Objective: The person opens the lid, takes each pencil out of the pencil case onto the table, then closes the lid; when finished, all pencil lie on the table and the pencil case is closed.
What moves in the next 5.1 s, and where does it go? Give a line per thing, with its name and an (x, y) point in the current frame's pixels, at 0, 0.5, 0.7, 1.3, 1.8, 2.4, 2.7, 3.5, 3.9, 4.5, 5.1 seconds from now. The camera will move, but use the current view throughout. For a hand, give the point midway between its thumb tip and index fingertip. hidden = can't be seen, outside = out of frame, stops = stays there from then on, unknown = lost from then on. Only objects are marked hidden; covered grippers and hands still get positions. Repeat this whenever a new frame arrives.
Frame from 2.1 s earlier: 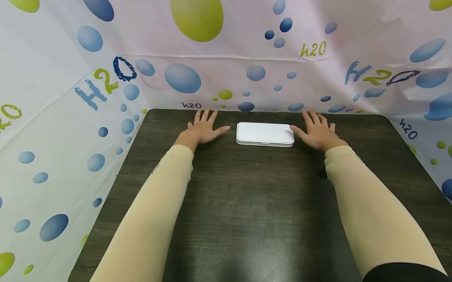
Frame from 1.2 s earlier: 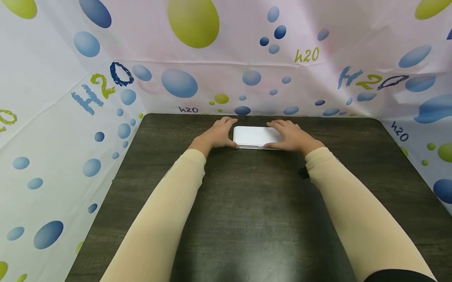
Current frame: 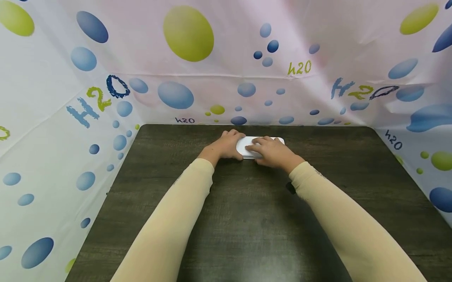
right hand: (250, 154) (249, 153) (247, 153) (246, 152) (246, 151) (248, 146) (247, 144) (249, 134) (248, 129) (247, 126) (248, 121)

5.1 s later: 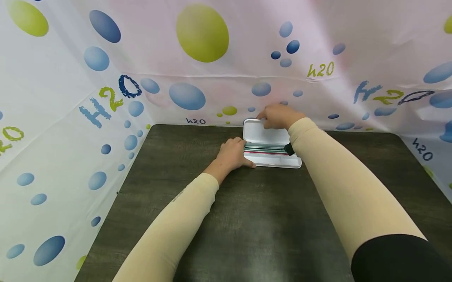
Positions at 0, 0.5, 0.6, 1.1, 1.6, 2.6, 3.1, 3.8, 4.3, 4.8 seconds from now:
right hand: (261, 124) (262, 121) (261, 122) (257, 127) (253, 130) (253, 130) (254, 130) (261, 135) (262, 145) (263, 148)

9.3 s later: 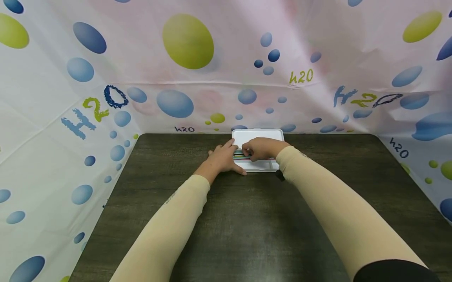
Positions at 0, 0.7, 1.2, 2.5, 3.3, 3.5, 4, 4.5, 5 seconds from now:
teal green pencil: (257, 156) (258, 156) (258, 156) (281, 153) (306, 159) (310, 160) (319, 167) stops
right hand: (250, 158) (250, 159) (250, 159) (276, 151) (297, 151) (303, 152) (314, 160) (317, 161) (318, 162)

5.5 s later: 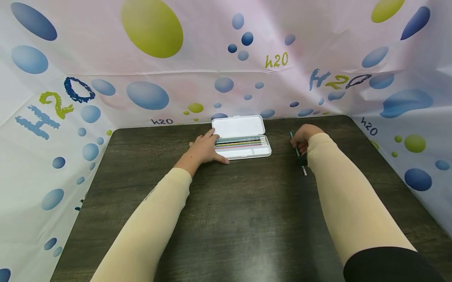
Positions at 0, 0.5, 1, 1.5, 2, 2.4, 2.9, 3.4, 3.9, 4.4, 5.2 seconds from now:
right hand: (295, 146) (282, 136) (267, 134) (257, 135) (249, 136) (242, 140) (238, 144) (238, 143) (237, 143) (237, 143) (241, 140)

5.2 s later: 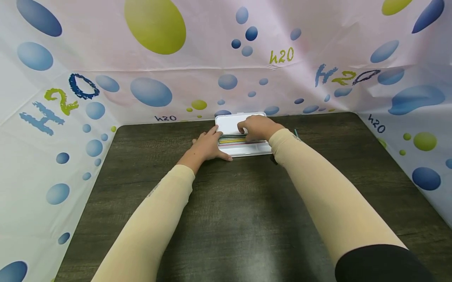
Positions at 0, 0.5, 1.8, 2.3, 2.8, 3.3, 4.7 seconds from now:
black pencil: (246, 136) (250, 135) (264, 136) (274, 135) (284, 131) (303, 145) (300, 152)
right hand: (244, 138) (247, 138) (262, 134) (271, 131) (282, 126) (301, 140) (303, 149)

